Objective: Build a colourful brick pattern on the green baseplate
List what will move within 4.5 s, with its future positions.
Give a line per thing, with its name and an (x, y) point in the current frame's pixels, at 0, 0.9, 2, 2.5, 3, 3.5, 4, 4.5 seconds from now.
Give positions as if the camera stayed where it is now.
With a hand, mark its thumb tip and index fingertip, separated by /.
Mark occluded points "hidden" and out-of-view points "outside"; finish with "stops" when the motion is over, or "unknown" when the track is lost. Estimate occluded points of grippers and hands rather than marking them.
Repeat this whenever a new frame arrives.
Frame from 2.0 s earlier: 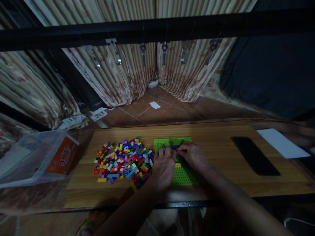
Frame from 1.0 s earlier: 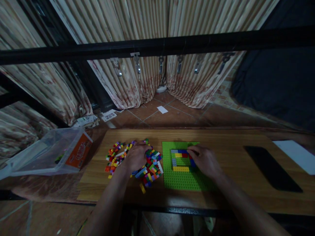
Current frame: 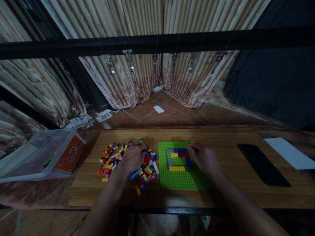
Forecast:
yellow brick: (138, 190) (138, 190) (138, 191) (139, 184) (188, 154) (186, 157) stops
left hand: (144, 152)/(148, 149) (144, 160)/(151, 156) (138, 151)/(143, 149) (143, 150)/(147, 148) (169, 164)/(174, 155) (185, 175)/(184, 163) (188, 174)/(184, 162) (188, 174)/(184, 160)
right hand: (190, 147)/(187, 148) (178, 155)/(176, 157) (140, 197)/(136, 187) (137, 185)/(137, 184) (188, 148)/(192, 156) (183, 150)/(188, 156) (184, 151)/(189, 156) (186, 146)/(191, 157)

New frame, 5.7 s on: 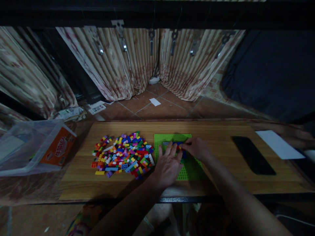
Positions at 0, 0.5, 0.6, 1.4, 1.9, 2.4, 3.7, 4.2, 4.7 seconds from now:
long white brick: (151, 159) (151, 159) (151, 159) (151, 159) (149, 157) (147, 156) (170, 147) (173, 149) (172, 148)
left hand: (183, 165)/(182, 152) (149, 149)/(154, 148) (140, 151)/(145, 148) (137, 152)/(141, 151) (136, 147)/(139, 149) (140, 146)/(146, 145) (162, 154)/(167, 149) (162, 157)/(170, 150) (164, 157)/(168, 150)
right hand: (181, 145)/(184, 149) (186, 136)/(188, 144) (185, 137)/(187, 143) (157, 169)/(149, 163) (154, 165)/(149, 166) (151, 162)/(147, 163) (177, 148)/(175, 149) stops

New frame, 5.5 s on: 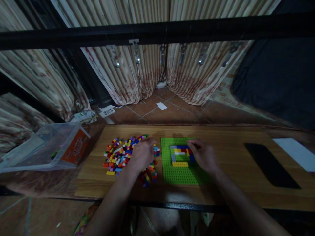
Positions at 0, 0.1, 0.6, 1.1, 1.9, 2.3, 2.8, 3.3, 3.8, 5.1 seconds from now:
small light blue brick: (157, 149) (157, 149) (157, 149) (158, 148) (180, 153) (176, 155) (174, 157) (176, 157) hidden hidden
left hand: (151, 147)/(157, 145) (149, 150)/(154, 148) (151, 151)/(152, 149) (161, 147)/(163, 148) (177, 155)/(178, 145) (167, 153)/(171, 146) (169, 157)/(175, 153) (167, 161)/(177, 156) (171, 163)/(174, 159) (140, 141)/(144, 139)
right hand: (189, 143)/(186, 144) (186, 145)/(183, 147) (183, 148)/(180, 149) (185, 147)/(181, 148) (183, 157)/(179, 153) (179, 157)/(175, 154) (179, 155)/(177, 152) (179, 155)/(178, 158) (179, 156)/(177, 158) (162, 160)/(159, 158)

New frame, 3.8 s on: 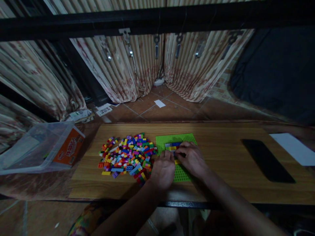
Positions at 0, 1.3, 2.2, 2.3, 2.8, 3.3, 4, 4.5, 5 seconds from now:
left hand: (169, 161)/(171, 158) (136, 140)/(141, 137) (139, 142)/(143, 141) (139, 143)/(144, 140) (141, 143)/(145, 141) (174, 169)/(180, 163) stops
right hand: (177, 154)/(175, 156) (160, 159)/(156, 157) (183, 149)/(181, 150) (184, 150)/(181, 152) (182, 150)/(179, 151) (182, 149)/(179, 150) (183, 147)/(180, 149) (183, 149)/(179, 152) (180, 144)/(181, 145)

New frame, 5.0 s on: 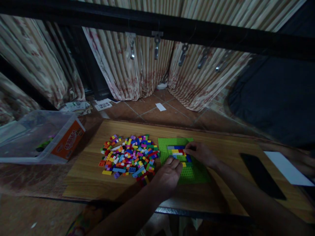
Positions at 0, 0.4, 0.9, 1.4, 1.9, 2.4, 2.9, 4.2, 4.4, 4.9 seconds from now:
orange, teal and purple brick stack: hidden hidden hidden (156, 188) (152, 185) (161, 170) (170, 161) (159, 159) (163, 161) (152, 167)
left hand: (179, 176)/(184, 170) (179, 177)/(185, 170) (174, 180)/(186, 173) (129, 143)/(129, 138) (99, 136)/(98, 132) (152, 145)/(152, 143) (171, 160)/(171, 157) (163, 155)/(162, 154) (168, 156)/(166, 157) (156, 152)/(156, 151)
right hand: (184, 150)/(185, 152) (182, 152)/(185, 152) (195, 151)/(193, 155) (199, 171)/(196, 171) (154, 188)/(154, 172) (160, 177)/(159, 162) (171, 166)/(171, 151) (163, 157)/(161, 152) (164, 158)/(163, 155) (156, 161)/(154, 158)

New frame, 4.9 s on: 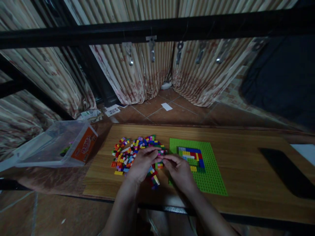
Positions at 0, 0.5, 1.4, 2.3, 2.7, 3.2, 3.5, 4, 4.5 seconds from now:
red, yellow, green and purple brick stack: (155, 181) (155, 181) (159, 174) (164, 161) (153, 155) (156, 158) (158, 159) (154, 157) (154, 159)
left hand: (163, 151)/(163, 150) (153, 155)/(156, 152) (148, 150)/(152, 149) (166, 159)/(167, 160) (153, 155)/(156, 152) (158, 158)/(160, 155) (160, 158)/(160, 156) (158, 157)/(158, 154) (156, 159)/(158, 157)
right hand: (164, 160)/(161, 157) (166, 161)/(162, 158) (159, 180)/(159, 175) (166, 159)/(165, 160) (156, 156)/(156, 152) (156, 155)/(157, 156) (158, 155)/(158, 156) (154, 158)/(156, 155) (154, 154)/(156, 158)

